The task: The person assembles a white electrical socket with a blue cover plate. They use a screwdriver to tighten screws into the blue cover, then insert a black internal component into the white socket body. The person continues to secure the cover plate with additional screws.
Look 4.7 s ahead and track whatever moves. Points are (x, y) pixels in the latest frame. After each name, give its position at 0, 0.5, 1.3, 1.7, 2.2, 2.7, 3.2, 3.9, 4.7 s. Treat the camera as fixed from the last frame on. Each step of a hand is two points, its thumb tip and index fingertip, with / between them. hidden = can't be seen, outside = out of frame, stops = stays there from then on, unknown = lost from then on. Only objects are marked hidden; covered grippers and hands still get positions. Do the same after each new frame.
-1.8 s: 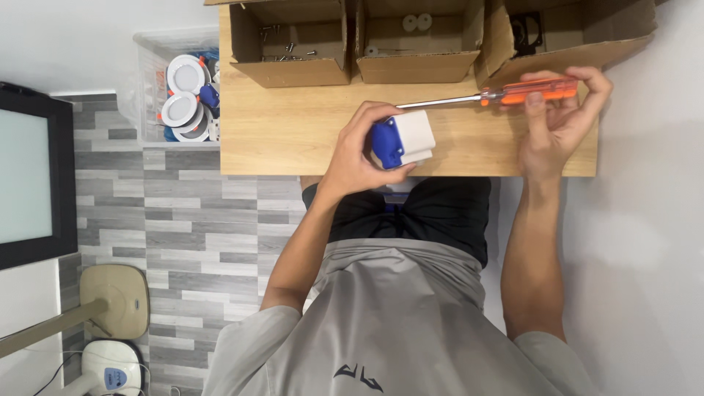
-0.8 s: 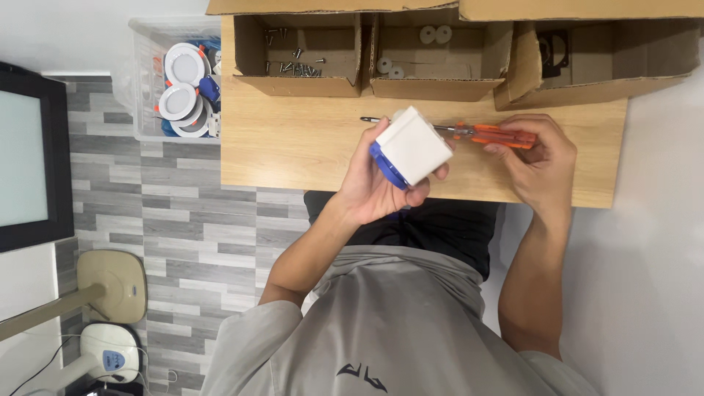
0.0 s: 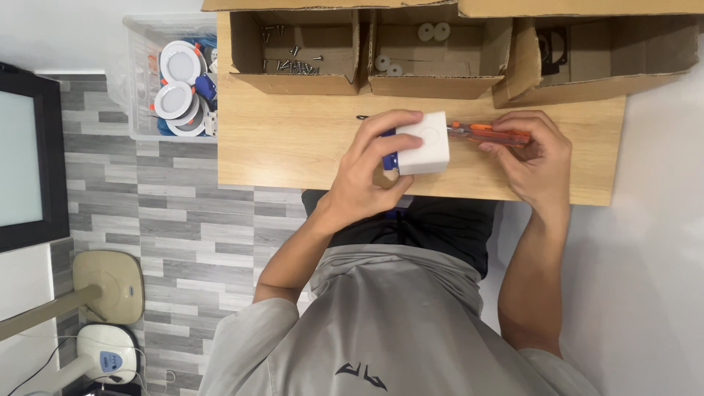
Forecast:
assembled white and blue socket: (418, 144) (403, 148) (411, 165) (399, 161) (395, 169) (400, 172) (387, 169) (315, 146) hidden
left hand: (411, 163)/(424, 140) (363, 131)/(418, 149) (423, 194)/(395, 158) (420, 206)/(383, 134) (382, 174)/(401, 136) (370, 169)/(407, 144) (373, 164)/(400, 139) (329, 186)/(301, 115) (136, 71)/(125, 65)

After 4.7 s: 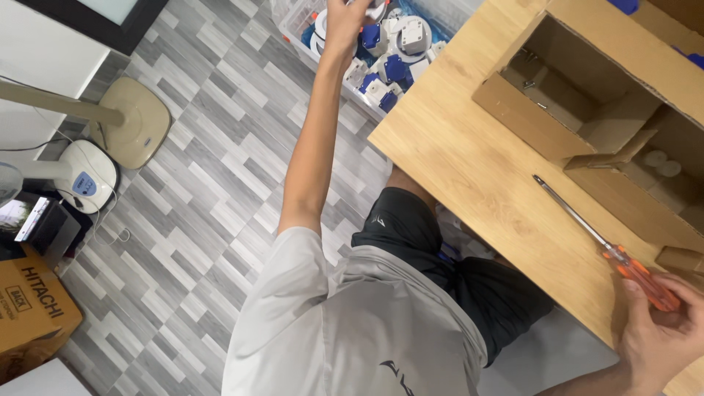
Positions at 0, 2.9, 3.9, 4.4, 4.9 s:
right hand: (630, 276)/(661, 278) (669, 300)/(685, 301) outside unknown

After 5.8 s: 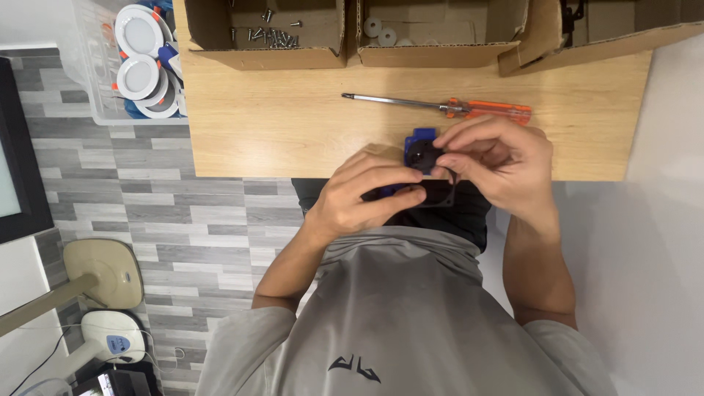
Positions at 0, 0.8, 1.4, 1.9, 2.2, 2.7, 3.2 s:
black gasket frame: (438, 191) (434, 148) (429, 146) stops
left hand: (422, 185)/(425, 197) (417, 160)/(425, 160) (415, 157)/(420, 159) (413, 159)/(418, 161) (413, 158)/(418, 160) (413, 163)/(416, 160) (407, 165)/(415, 166)
right hand: (442, 158)/(451, 145) (445, 160)/(448, 160) (444, 155)/(442, 158) (440, 157)/(439, 159) (440, 154)/(440, 156) (439, 156)/(439, 158) (444, 159)/(439, 166)

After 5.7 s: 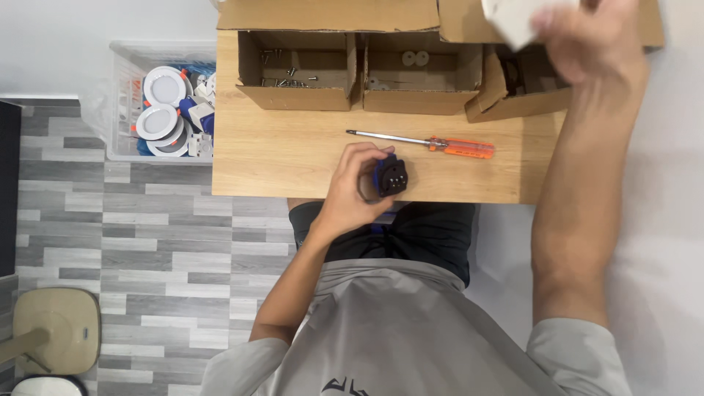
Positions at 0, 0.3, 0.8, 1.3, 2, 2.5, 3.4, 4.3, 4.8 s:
blue socket cover with black core: (389, 176) (376, 176) (388, 181) (409, 180) (410, 180) (409, 178) (410, 178) (406, 173) (403, 171)
white socket body: (523, 18) (465, 129) (412, 179) (416, 184) (412, 181) (411, 179) (411, 178) (405, 177) (401, 175)
left hand: (393, 193)/(385, 156) (385, 200)/(372, 152) (401, 208)/(385, 163) (420, 206)/(417, 169) (422, 205)/(418, 163) (425, 202)/(420, 163) (425, 195)/(420, 169) (400, 183)/(418, 171) (396, 184)/(398, 146)
right hand: (534, 18)/outside (466, 163)/(490, 85) (402, 203)/(409, 152) (404, 201)/(410, 153) (405, 200)/(414, 149) (404, 199)/(412, 151) (408, 200)/(413, 148) (398, 50)/(430, 96) unknown

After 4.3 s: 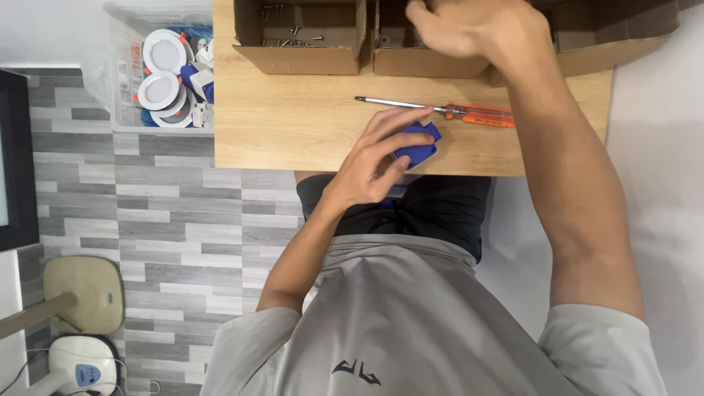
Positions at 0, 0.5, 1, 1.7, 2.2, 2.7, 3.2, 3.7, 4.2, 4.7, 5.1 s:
blue socket cover with black core: (417, 144) (414, 142) (410, 147) (410, 144) (419, 165) (422, 174) (432, 178) (427, 173) (429, 178) (437, 184) (433, 183)
white socket body: (416, 148) (412, 146) (409, 152) (409, 148) (426, 149) (431, 151) (441, 152) (436, 153) (442, 156) stops
white round grommet: hidden hidden (435, 30) (454, 145) (444, 161) (447, 171) (448, 173) (450, 174) (452, 180) hidden hidden
left hand: (410, 156)/(431, 143) (406, 156)/(409, 114) (429, 175)/(416, 121) (418, 166)/(398, 121) (426, 181)/(412, 141) (428, 187)/(415, 150) (435, 183)/(424, 157) (431, 184)/(413, 142) (434, 186)/(418, 146) (437, 185)/(424, 159) (436, 189)/(422, 154)

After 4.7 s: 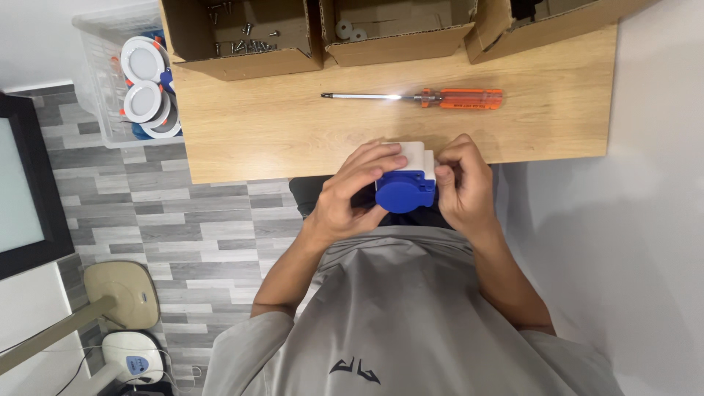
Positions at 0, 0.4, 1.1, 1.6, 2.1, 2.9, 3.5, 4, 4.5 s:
orange-handled screwdriver: (415, 98) (415, 98) (415, 98) (415, 98) (453, 105) outside (428, 27) (487, 108) (491, 116)
blue socket cover with black core: (405, 192) (398, 193) (400, 171) (387, 142) (394, 140) (382, 121) (385, 126) stops
white socket body: (411, 161) (409, 165) (405, 146) (383, 144) (388, 130) (373, 115) (375, 125) stops
small metal screw: hidden hidden hidden hidden hidden hidden (287, 44) (328, 112) (330, 123)
left hand: (409, 190)/(387, 166) (406, 196)/(382, 163) (404, 182)/(393, 143) (400, 161)/(379, 122) (397, 159)/(384, 125) (379, 136)/(380, 110) (400, 160)/(375, 107) (325, 126)/(320, 95) (329, 129)/(324, 122)
right hand: (442, 166)/(440, 164) (444, 190)/(450, 162) (448, 141)/(447, 152) (448, 115)/(456, 87) (536, 112)/(574, 79) (346, 10)/outside (550, 28)/(530, 14) (596, 110)/(625, 73) (597, 115)/(628, 74)

